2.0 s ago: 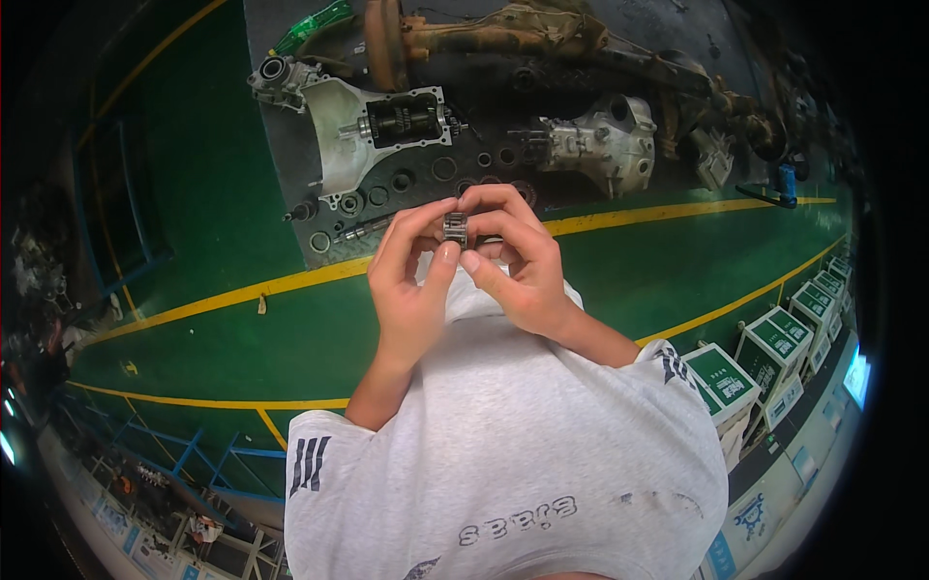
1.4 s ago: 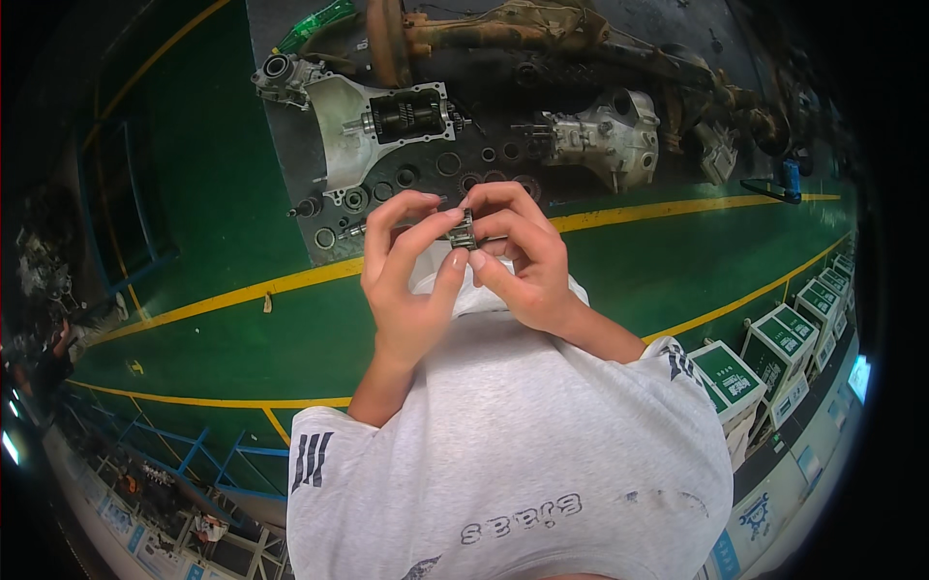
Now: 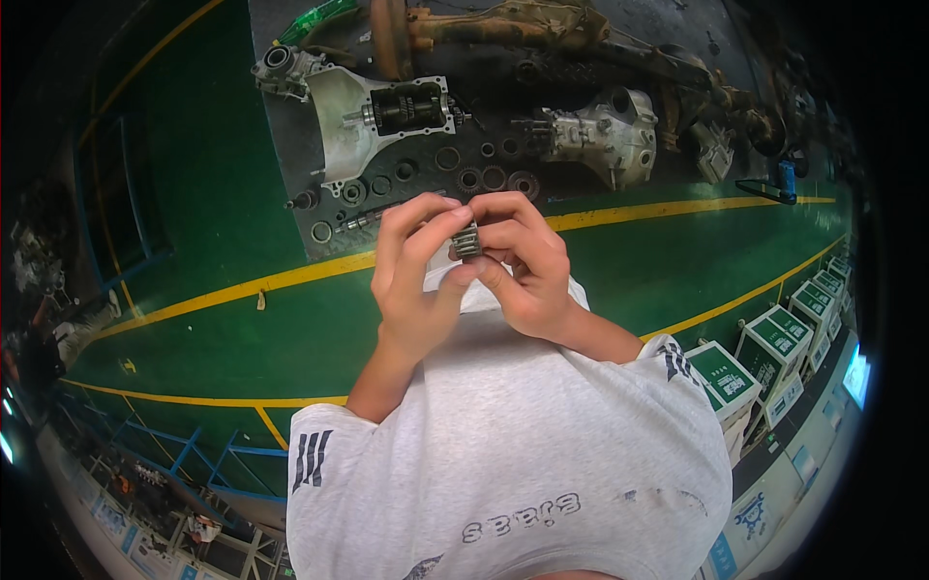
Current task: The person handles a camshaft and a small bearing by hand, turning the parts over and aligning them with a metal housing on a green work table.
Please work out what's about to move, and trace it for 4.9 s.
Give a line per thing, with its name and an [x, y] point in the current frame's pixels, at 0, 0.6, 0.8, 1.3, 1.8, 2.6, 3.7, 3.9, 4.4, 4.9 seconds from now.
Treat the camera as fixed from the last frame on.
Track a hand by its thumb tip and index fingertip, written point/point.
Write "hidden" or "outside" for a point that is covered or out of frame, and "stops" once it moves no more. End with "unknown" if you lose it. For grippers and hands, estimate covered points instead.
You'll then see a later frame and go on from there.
small needle roller bearing: [464, 241] [458, 241] [464, 240] [474, 238] [479, 234] [481, 231] [498, 222] [501, 224] [494, 224] [476, 215]
left hand: [478, 244]/[467, 207] [467, 244]/[452, 208] [476, 247]/[458, 207] [492, 248]/[465, 202] [500, 251]/[475, 209] [488, 247]/[467, 212] [496, 240]/[484, 206] [501, 238]/[498, 208] [494, 239]/[484, 198] [460, 211]/[459, 191]
right hand: [467, 259]/[468, 239] [469, 253]/[464, 243] [473, 252]/[466, 243] [481, 250]/[476, 242] [484, 252]/[482, 243] [476, 257]/[477, 235] [496, 246]/[489, 229] [501, 247]/[491, 231] [509, 241]/[494, 224] [492, 234]/[477, 221]

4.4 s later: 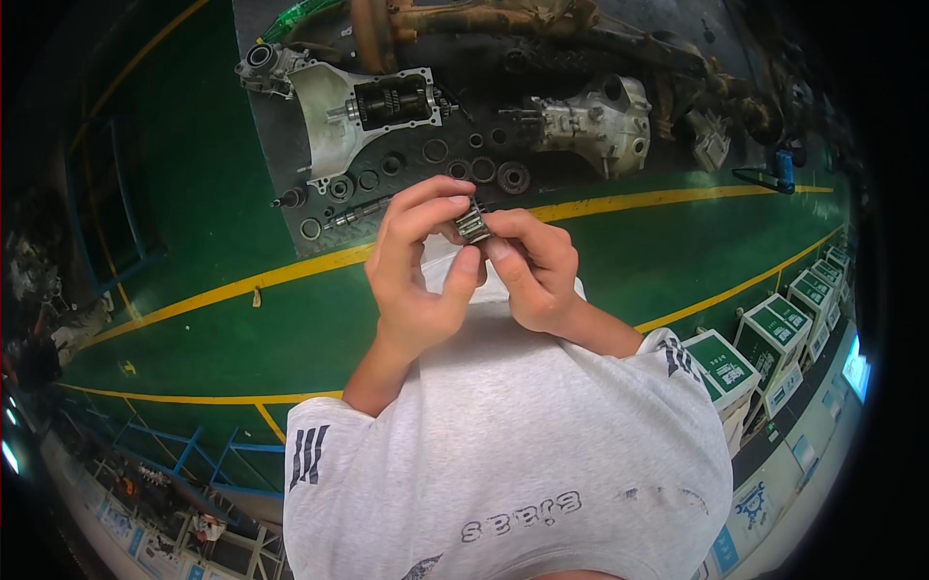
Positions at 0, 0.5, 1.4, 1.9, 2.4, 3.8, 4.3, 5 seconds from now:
small needle roller bearing: [472, 222] [454, 212] [450, 199] [467, 161] [462, 168] [459, 178] stops
left hand: [473, 238]/[459, 197] [437, 210]/[436, 189] [434, 195]/[442, 183] [436, 169]/[446, 170] [390, 219]/[384, 215] [382, 238]/[378, 231] [367, 242]/[364, 235] [332, 223]/[325, 215]
right hand: [490, 239]/[472, 222] [471, 232]/[456, 219] [466, 213]/[455, 194] [472, 172]/[465, 147] [461, 174]/[460, 155] [458, 175]/[455, 172] [456, 183]/[460, 168] [453, 174]/[460, 173]

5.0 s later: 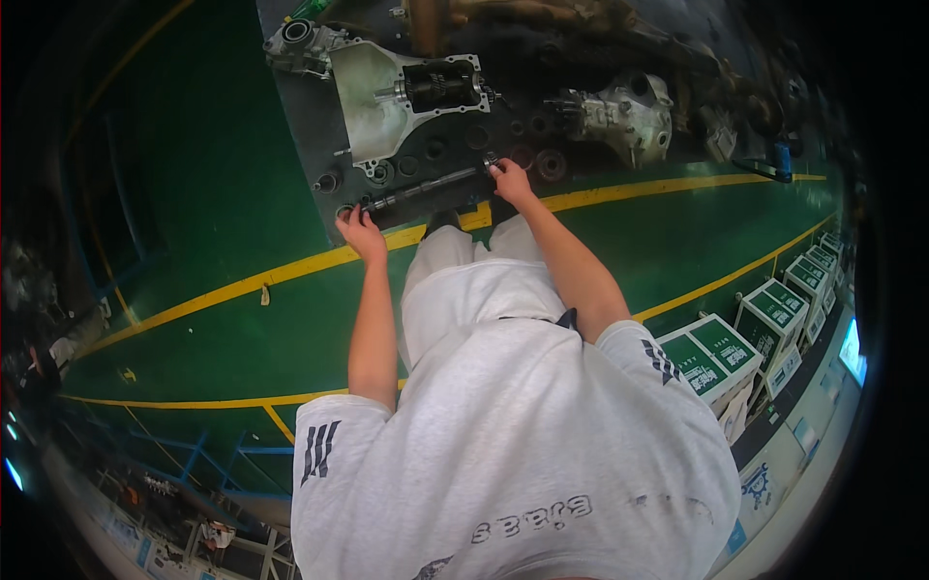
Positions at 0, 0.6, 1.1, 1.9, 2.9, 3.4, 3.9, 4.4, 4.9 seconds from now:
left hand: [363, 210]/[355, 202] [359, 209]/[358, 203] [379, 208]/[363, 195] [385, 210]/[371, 193] [376, 204]/[369, 193] [371, 197]/[372, 194] [370, 194]/[372, 194] [369, 191]/[369, 189] [368, 192]/[369, 185]
right hand: [486, 162]/[490, 161] [477, 165]/[483, 162] [473, 169]/[481, 164] [489, 171]/[497, 160] [493, 192]/[497, 159] stops

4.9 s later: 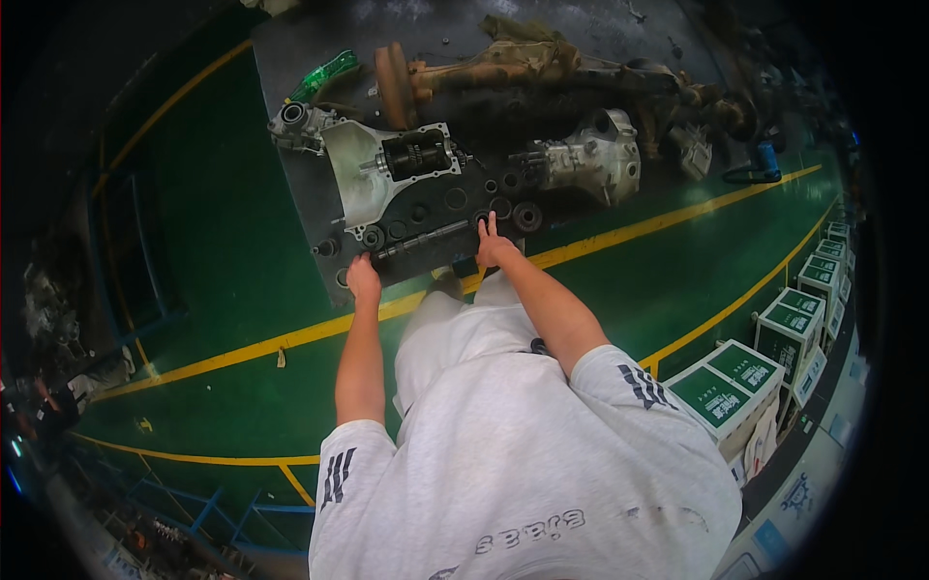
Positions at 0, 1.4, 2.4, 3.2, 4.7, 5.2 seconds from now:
short steel shaft with helical gear and bearing: [327, 248] [327, 248] [331, 281] [424, 302] [409, 269] [398, 296]
left hand: [367, 257]/[368, 251] [377, 247]/[364, 241] [336, 270]/[334, 263] [454, 330]/[414, 255] [412, 280]/[410, 262] [399, 288]/[405, 295]
right hand: [481, 253]/[483, 218] [482, 257]/[484, 217] [436, 250]/[442, 231] [430, 271]/[440, 296] [403, 263]/[421, 244] [393, 283]/[407, 254]

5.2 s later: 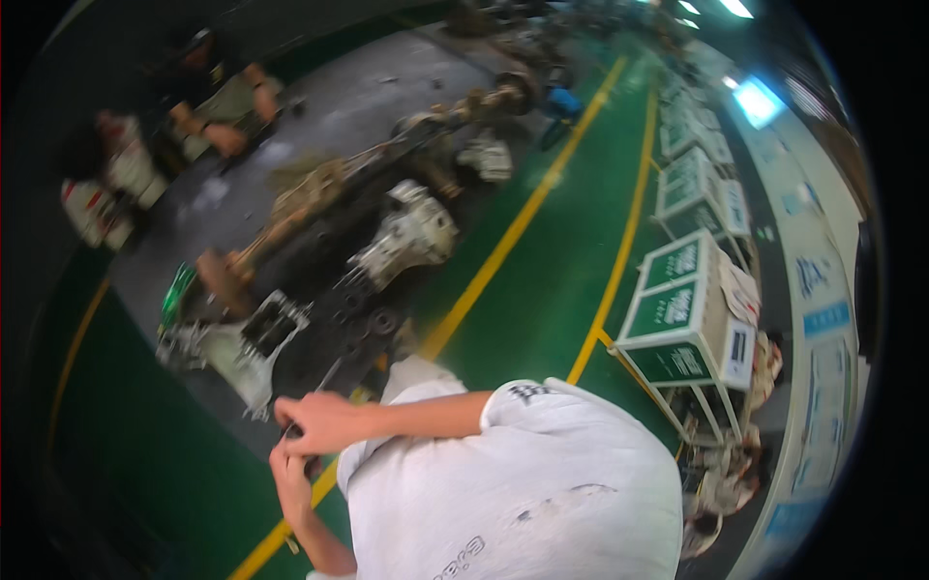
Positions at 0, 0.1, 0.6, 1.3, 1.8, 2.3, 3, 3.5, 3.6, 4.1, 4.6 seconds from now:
short steel shaft with helical gear and bearing: [300, 448] [301, 449] [311, 452] [317, 421] [322, 417] [324, 423] [327, 432] [324, 441] [320, 437] [319, 436] [241, 416]
left hand: [301, 442]/[311, 444] [300, 445]/[318, 447] [310, 449]/[318, 432] [336, 425]/[294, 409] [337, 416]/[309, 403] [334, 428]/[321, 413] [326, 440]/[332, 430] [325, 458]/[330, 436] [329, 454]/[316, 428] [325, 442]/[315, 427] [243, 409]/[237, 419]
right hand: [289, 442]/[290, 415] [294, 449]/[293, 422] [303, 446]/[306, 423] [300, 407]/[316, 404] [307, 401]/[310, 381] [316, 425]/[310, 394] [324, 442]/[306, 421] [331, 455]/[316, 431] [320, 445]/[314, 421] [316, 444]/[310, 423] [352, 380]/[350, 366]

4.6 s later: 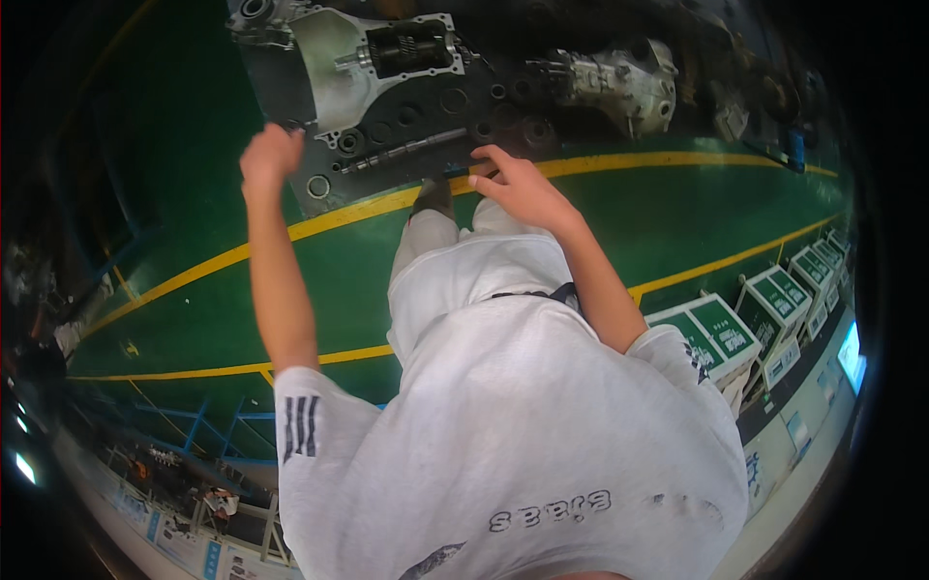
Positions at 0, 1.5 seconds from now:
left hand: [300, 127]/[283, 134] [285, 103]/[281, 104]
right hand: [474, 177]/[477, 156] [395, 52]/[454, 13]

